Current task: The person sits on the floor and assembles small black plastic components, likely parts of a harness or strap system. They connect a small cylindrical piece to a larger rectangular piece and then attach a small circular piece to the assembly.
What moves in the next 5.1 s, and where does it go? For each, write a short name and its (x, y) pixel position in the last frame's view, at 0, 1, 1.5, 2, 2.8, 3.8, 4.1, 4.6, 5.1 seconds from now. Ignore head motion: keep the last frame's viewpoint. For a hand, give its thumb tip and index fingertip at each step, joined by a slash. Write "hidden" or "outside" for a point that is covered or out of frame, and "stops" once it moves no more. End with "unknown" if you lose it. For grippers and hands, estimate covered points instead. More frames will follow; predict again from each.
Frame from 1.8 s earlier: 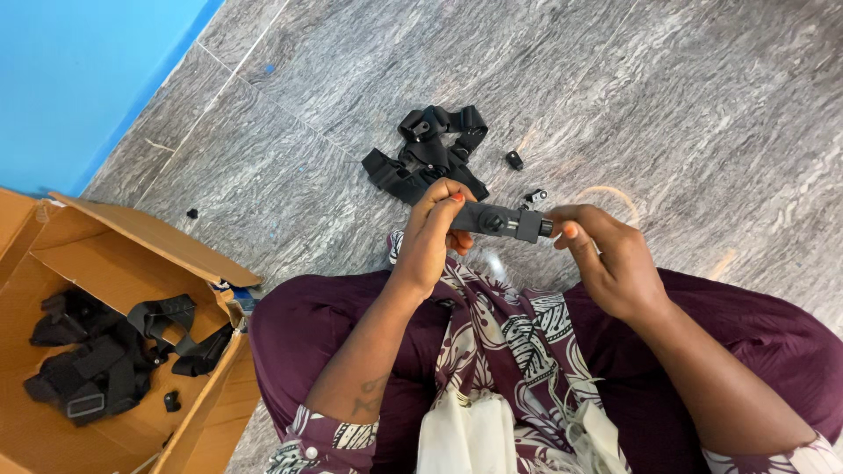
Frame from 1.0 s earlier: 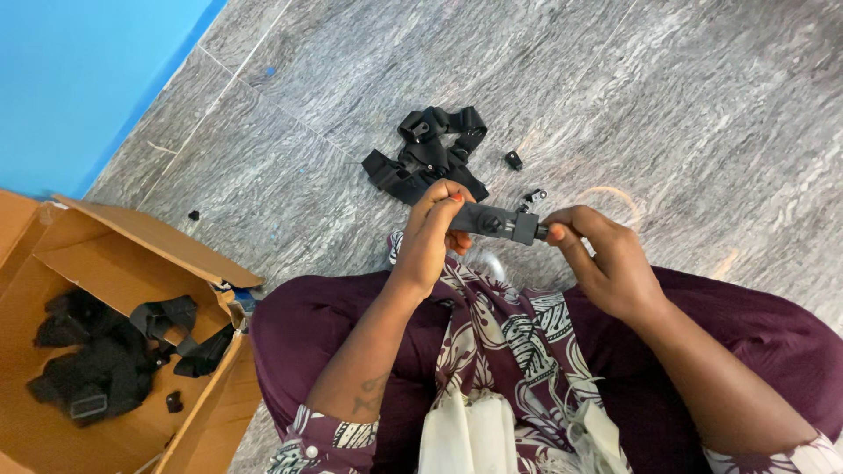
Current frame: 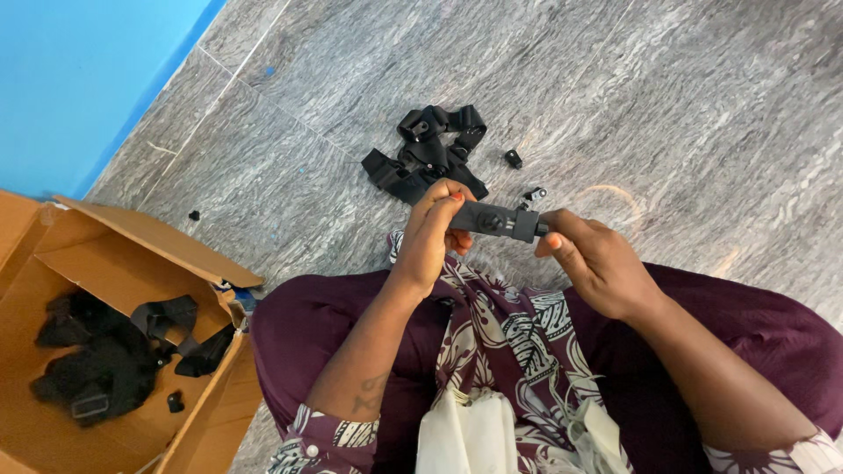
right hand: (546, 242)/(542, 236) (537, 248)/(558, 219) (539, 251)/(550, 220) (538, 250)/(546, 220) (540, 249)/(551, 218) (544, 243)/(549, 222) (538, 253)/(549, 220) (537, 255)/(546, 221) (536, 252)/(542, 222)

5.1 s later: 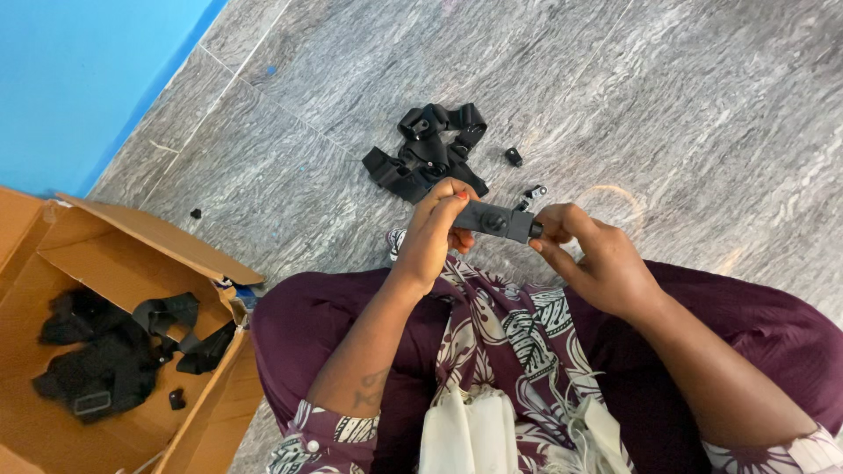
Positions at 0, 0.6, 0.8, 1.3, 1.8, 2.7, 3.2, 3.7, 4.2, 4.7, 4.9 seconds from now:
black rectangular phone clamp: (494, 220) (490, 220) (492, 221) (492, 221) (491, 220) (490, 220) (492, 222) (494, 223) (448, 175) (69, 329) (199, 373)
left hand: (459, 194)/(474, 205) (458, 195)/(472, 206) (458, 195)/(474, 205) (459, 197)/(474, 205) (460, 196)/(473, 205) (458, 194)/(472, 205) (461, 198)/(475, 209) (461, 199)/(474, 213) (435, 178)/(434, 174) (79, 323)/(25, 362) (98, 290)/(10, 346)
right hand: (537, 250)/(544, 220) (539, 245)/(542, 229) (534, 253)/(548, 218) (538, 243)/(541, 225) (538, 248)/(544, 223) (536, 248)/(544, 222) (531, 249)/(538, 229) (536, 239)/(533, 255) (552, 228)/(541, 221) (546, 244)/(545, 233) (543, 248)/(541, 231)

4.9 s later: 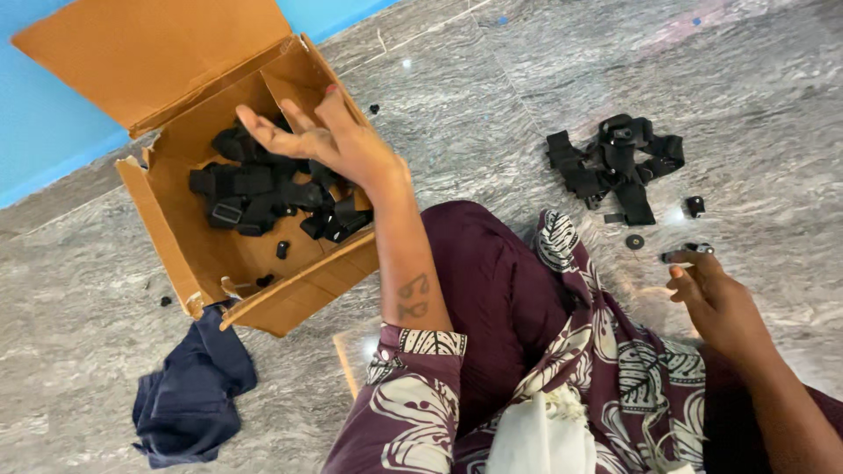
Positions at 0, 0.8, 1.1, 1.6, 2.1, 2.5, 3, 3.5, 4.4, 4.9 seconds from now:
small black mount adapter with metal nut: (699, 249) (699, 249) (689, 238) (748, 233) (798, 254) (808, 247) (798, 244) (775, 273) (788, 239) (792, 241)
left hand: (327, 98)/(244, 107) (606, 245)/(608, 189) (605, 239)/(614, 191) (685, 258)/(723, 210) (691, 275)/(729, 251) (704, 281)/(733, 253) (697, 264)/(718, 242) (687, 286)/(719, 270) (691, 261)/(694, 234) (688, 259)/(700, 242)
right hand: (673, 273)/(674, 259) (673, 264)/(667, 227) (665, 250)/(656, 235) (697, 256)/(688, 229) (717, 273)/(701, 235) (720, 266)/(691, 243) (730, 251)/(682, 242) (703, 261)/(675, 260) (720, 247)/(704, 237) (727, 246)/(701, 241)

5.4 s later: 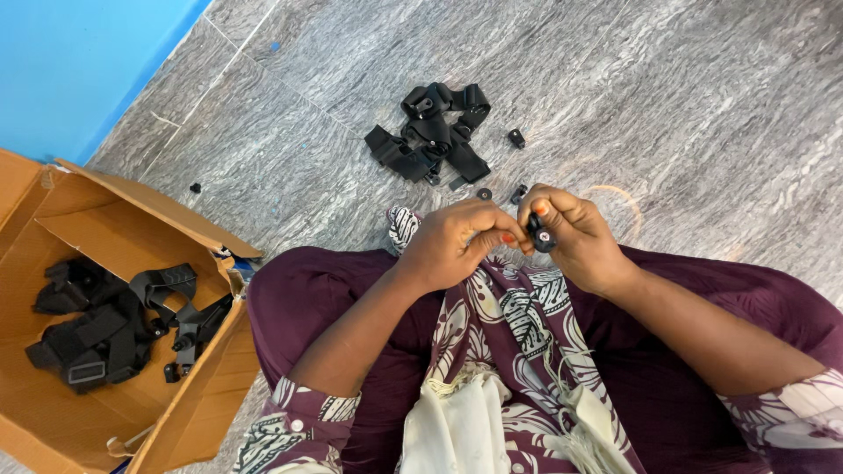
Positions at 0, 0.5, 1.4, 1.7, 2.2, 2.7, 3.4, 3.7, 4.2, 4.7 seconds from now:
small black mount adapter with metal nut: (540, 234) (525, 206) (513, 207) (512, 206) (515, 215) (509, 206) (506, 206) (508, 203) (510, 208) (511, 212)
left hand: (509, 236)/(517, 228) (511, 233)/(509, 220) (507, 217)/(502, 187) (507, 222)/(501, 194) (503, 226)/(511, 203) (508, 226)/(491, 195) (501, 218)/(496, 194) (502, 220)/(500, 193) (495, 212)/(505, 196) (492, 213)/(506, 202)
right hand: (539, 204)/(520, 224) (538, 193)/(535, 194) (524, 223)/(525, 197) (528, 219)/(529, 203) (533, 222)/(529, 208) (527, 222)/(525, 203) (517, 229)/(524, 212) (531, 218)/(525, 199) (533, 219)/(524, 203) (534, 220)/(524, 207)

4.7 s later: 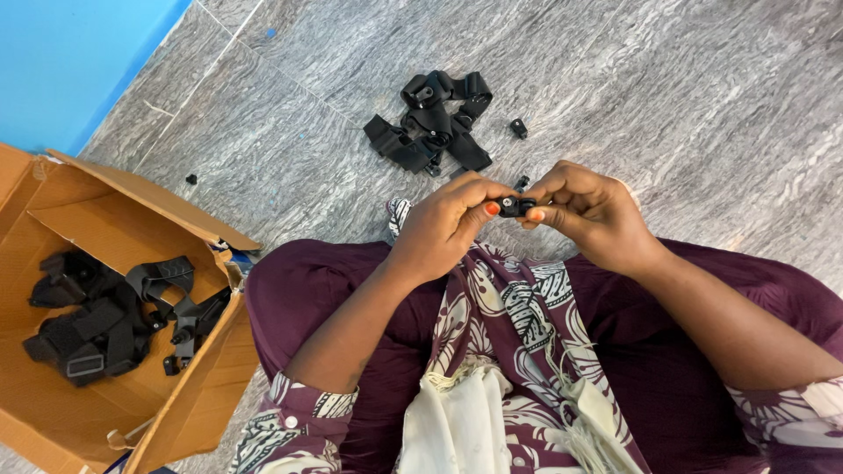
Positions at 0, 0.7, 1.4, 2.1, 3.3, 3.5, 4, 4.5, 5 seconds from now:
small black mount adapter with metal nut: (515, 207) (513, 200) (512, 206) (511, 226) (507, 202) (505, 206) (503, 212) (509, 225) (508, 202)
left hand: (496, 208)/(510, 196) (510, 221)/(497, 188) (502, 218)/(506, 196) (504, 237)/(506, 219) (498, 215)/(501, 184) (499, 216)/(500, 186) (492, 221)/(499, 199) (493, 236)/(506, 213) (508, 218)/(494, 191)
right hand: (539, 216)/(529, 202) (534, 212)/(533, 194) (530, 215)/(521, 200) (536, 227)/(520, 220) (515, 229)/(524, 207) (511, 234)/(519, 214) (515, 236)/(521, 218) (533, 230)/(528, 220) (531, 212)/(527, 200)

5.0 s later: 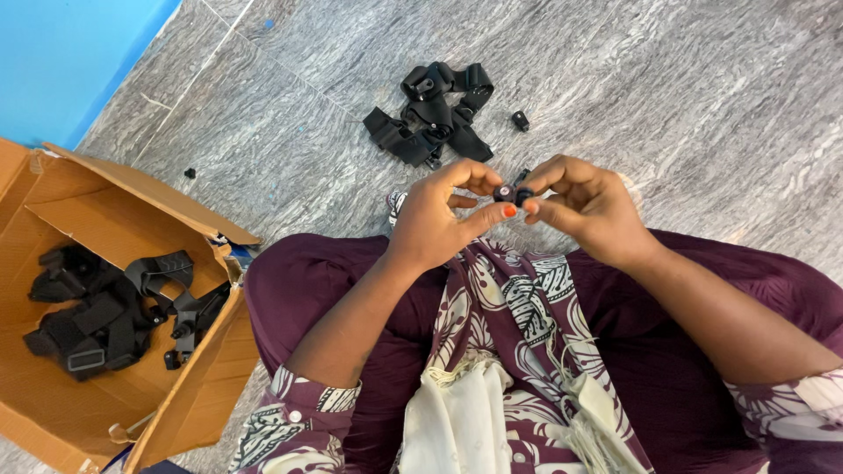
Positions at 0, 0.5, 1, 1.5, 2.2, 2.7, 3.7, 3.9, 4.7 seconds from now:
small black mount adapter with metal nut: (511, 195) (510, 202) (516, 206) (517, 201) (516, 209) (510, 202) (515, 211) (514, 208) (538, 260)
left hand: (510, 211)/(497, 184) (509, 215)/(504, 189) (507, 216)/(510, 193) (513, 216)/(501, 191) (504, 214)/(511, 201) (511, 221)/(504, 189) (508, 221)/(512, 199) (504, 217)/(508, 175) (483, 199)/(483, 181)
right hand: (534, 206)/(531, 193) (527, 221)/(525, 202) (538, 216)/(535, 203) (537, 210)/(538, 198) (541, 223)/(529, 208) (530, 221)/(533, 206) (538, 226)/(534, 215) (536, 225)/(534, 213) (550, 216)/(532, 218)

